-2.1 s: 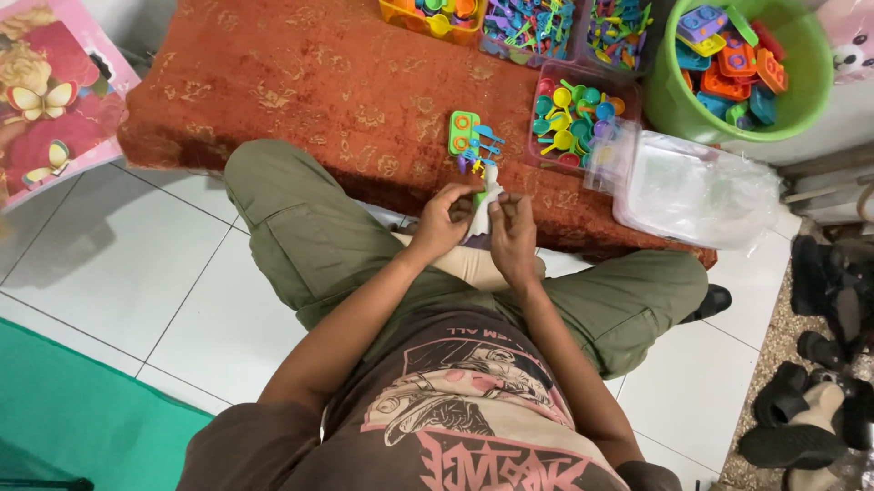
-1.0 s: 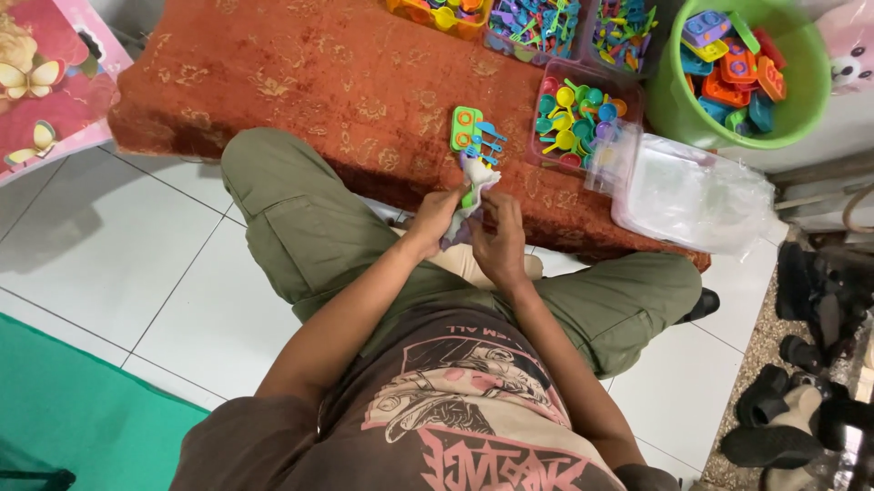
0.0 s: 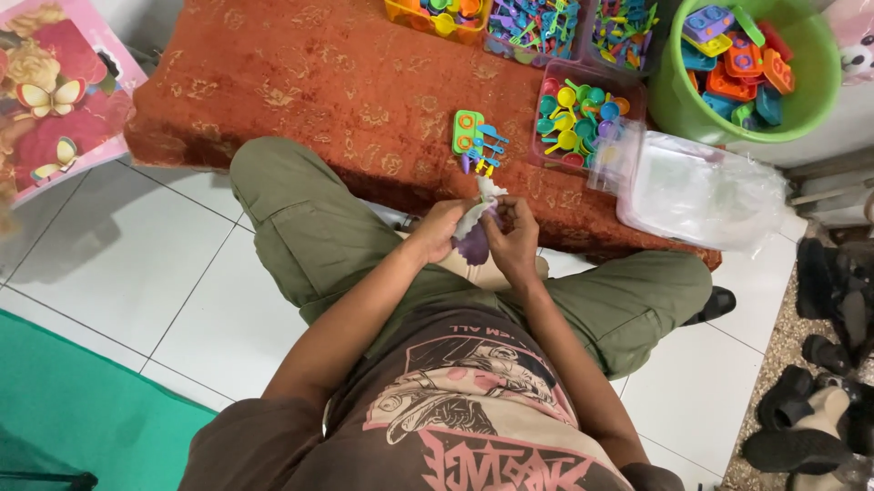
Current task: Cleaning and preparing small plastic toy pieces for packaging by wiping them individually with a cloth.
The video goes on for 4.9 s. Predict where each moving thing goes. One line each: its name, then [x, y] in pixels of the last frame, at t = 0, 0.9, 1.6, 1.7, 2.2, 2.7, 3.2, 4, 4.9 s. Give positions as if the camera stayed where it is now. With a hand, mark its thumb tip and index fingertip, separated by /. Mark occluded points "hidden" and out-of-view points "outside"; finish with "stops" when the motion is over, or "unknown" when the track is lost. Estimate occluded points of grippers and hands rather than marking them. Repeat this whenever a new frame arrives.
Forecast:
white and purple cloth: [477, 221] [478, 215] [484, 218] [485, 218] [497, 222] [492, 231] stops
left hand: [481, 200]/[483, 206] [480, 202]/[476, 201] [491, 207]/[489, 197] [491, 206]/[488, 185] [489, 224]/[490, 199] [477, 220]/[490, 197] [487, 221]/[488, 195] [472, 233]/[488, 199] [477, 222]/[494, 201]
right hand: [485, 212]/[494, 201] [491, 211]/[490, 202] [496, 208]/[502, 204] [495, 210]/[504, 202] [502, 206]/[509, 204] [495, 216]/[500, 206] [500, 207]/[510, 206] [500, 202]/[513, 202] [501, 214]/[507, 203]

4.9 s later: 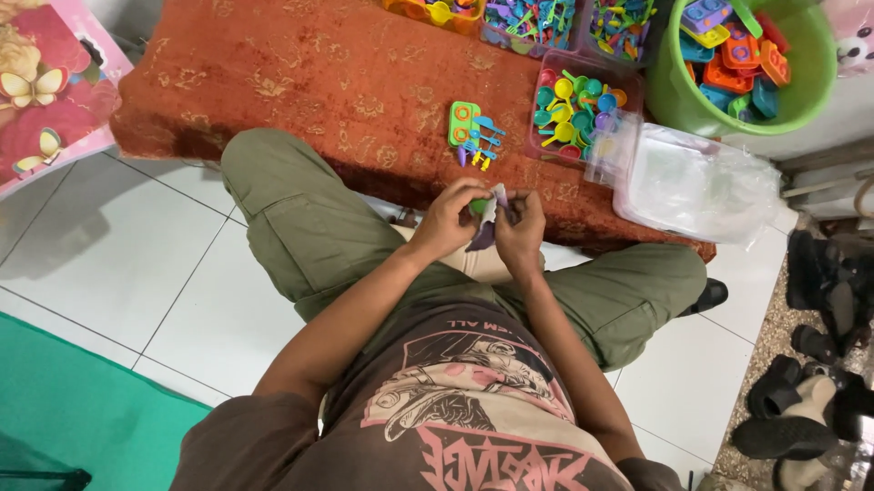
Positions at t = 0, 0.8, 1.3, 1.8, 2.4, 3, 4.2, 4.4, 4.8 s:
white and purple cloth: [489, 220] [486, 217] [489, 223] [494, 218] [488, 203] [488, 191] [498, 223] [498, 221] [497, 209]
light green toy cup: [478, 206] [479, 206] [479, 206] [483, 197] [488, 186] [498, 197] [493, 202] [488, 198] [484, 194]
left hand: [475, 216]/[493, 194] [470, 223]/[490, 187] [467, 220]/[495, 196] [476, 219]/[494, 188] [468, 214]/[489, 176] [489, 196]/[504, 188] [489, 206]/[499, 187] [488, 204]/[496, 183] [483, 201]/[490, 180]
right hand: [500, 207]/[506, 196] [501, 194]/[513, 195] [498, 203]/[511, 195] [513, 196]/[515, 193] [507, 201]/[508, 192] [490, 204]/[505, 183] [505, 216]/[515, 178] [502, 214]/[511, 181] [506, 213]/[496, 177]

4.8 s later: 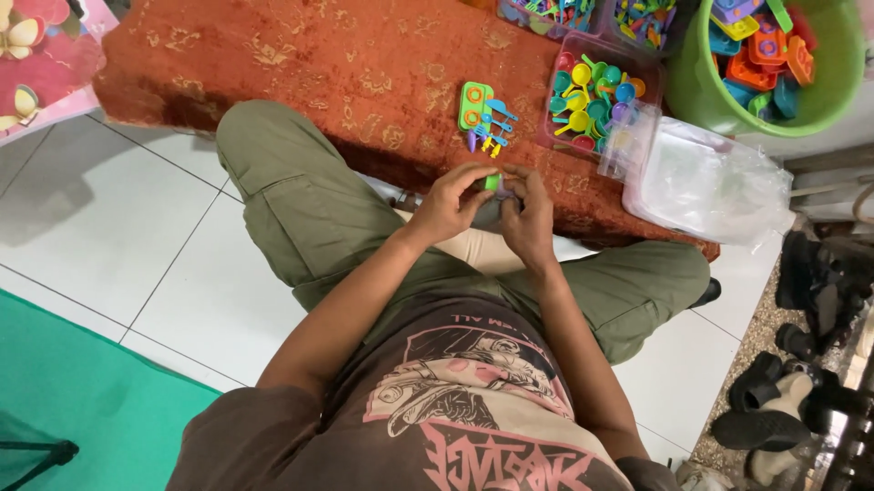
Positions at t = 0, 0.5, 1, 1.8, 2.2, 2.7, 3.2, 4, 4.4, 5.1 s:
white and purple cloth: [504, 198] [509, 187] [504, 171] [522, 198] [492, 155] [454, 151] [454, 167] [473, 190] stops
light green toy cup: [492, 181] [478, 154] [497, 167] [463, 101] [450, 95] stops
left hand: [492, 191]/[500, 169] [486, 164]/[469, 159] [503, 182]/[498, 179] [471, 113]/[470, 96] [483, 124]/[488, 120] [460, 125]/[465, 121] [447, 140]/[452, 138] [464, 189]/[475, 159] [477, 201]/[489, 174] [472, 192]/[481, 177]
right hand: [513, 202]/[505, 165] [532, 194]/[538, 181] [511, 195]/[510, 164] [549, 195]/[553, 162] [510, 165]/[529, 103] [562, 137]/[564, 127] [562, 93]/[571, 87] [500, 189]/[507, 171] [500, 189]/[501, 180] [496, 189]/[500, 182]

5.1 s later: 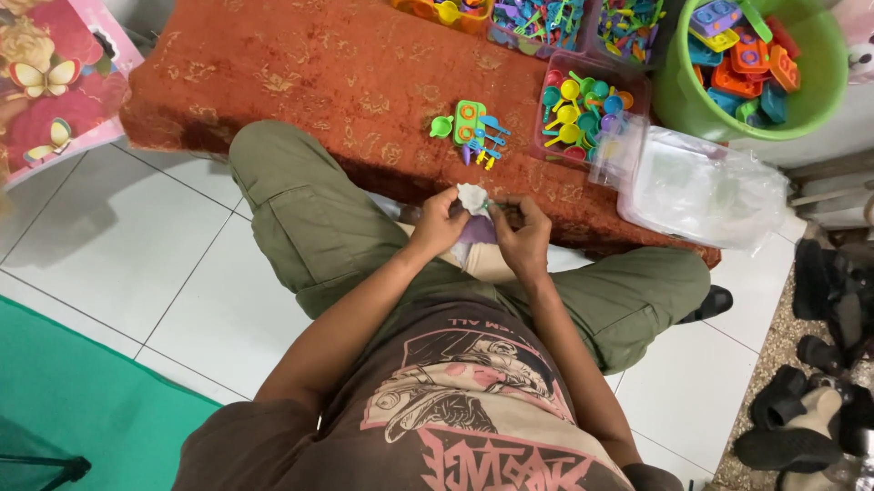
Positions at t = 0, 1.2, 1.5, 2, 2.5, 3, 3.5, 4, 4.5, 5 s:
white and purple cloth: [474, 215] [478, 197] [496, 205] [489, 207] [508, 197] [519, 182] [518, 183] [514, 186] [514, 182] [516, 179]
teal toy pan: [488, 205] [490, 193] [496, 201] hidden hidden hidden hidden hidden [512, 174] hidden
left hand: [472, 212]/[480, 198] [475, 203]/[472, 160] [476, 208]/[479, 166] [478, 201]/[481, 185] [498, 194]/[496, 192] [505, 181]/[509, 179] [505, 177]/[498, 185] [499, 181]/[494, 188] [493, 182]/[509, 156] [504, 182]/[520, 165]
right hand: [493, 208]/[497, 202] [518, 202]/[510, 197] [500, 208]/[494, 200] [501, 203]/[500, 210] [523, 190]/[517, 199] [534, 173]/[533, 184] [533, 179]/[526, 182] [527, 181]/[525, 187] stops

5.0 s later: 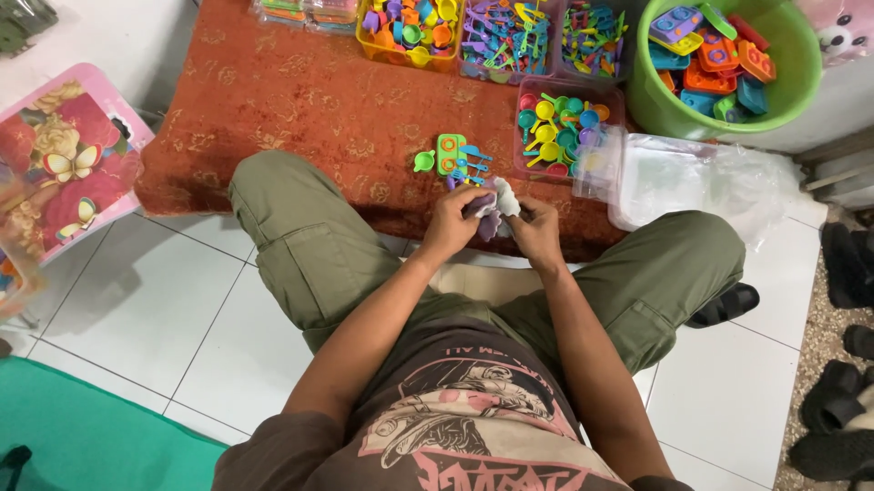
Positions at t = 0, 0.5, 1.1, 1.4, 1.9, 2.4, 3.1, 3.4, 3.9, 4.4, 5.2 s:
left hand: [482, 210]/[494, 192] [476, 202]/[475, 193] [488, 208]/[486, 180] [484, 209]/[479, 183] [479, 213]/[483, 191] [479, 208]/[483, 193] [487, 208]/[491, 187] [484, 207]/[489, 190] [481, 198]/[475, 190] [475, 209]/[492, 192] [478, 214]/[495, 188]

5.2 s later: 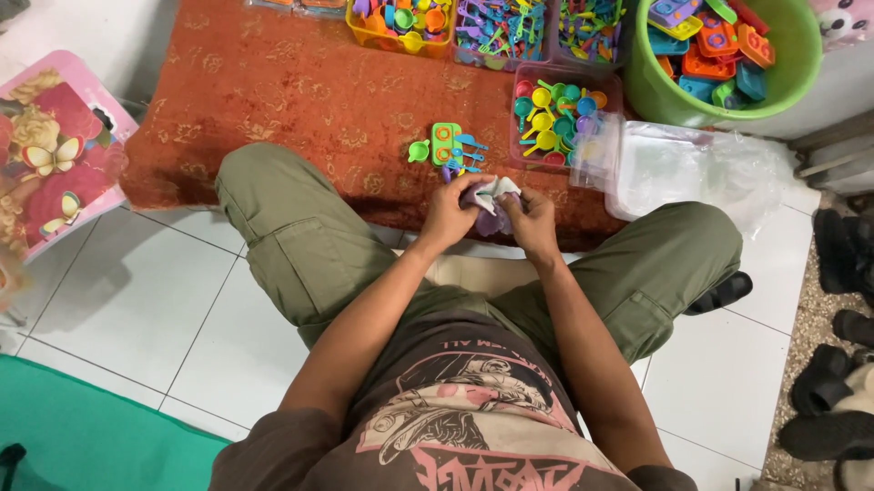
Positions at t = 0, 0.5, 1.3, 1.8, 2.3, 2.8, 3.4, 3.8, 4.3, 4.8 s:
left hand: [478, 204]/[496, 177] [482, 205]/[497, 173] [474, 195]/[488, 172] [474, 190]/[484, 170] [479, 196]/[490, 174] [483, 187]/[480, 180] [489, 189]/[492, 185] [481, 199]/[492, 180] stops

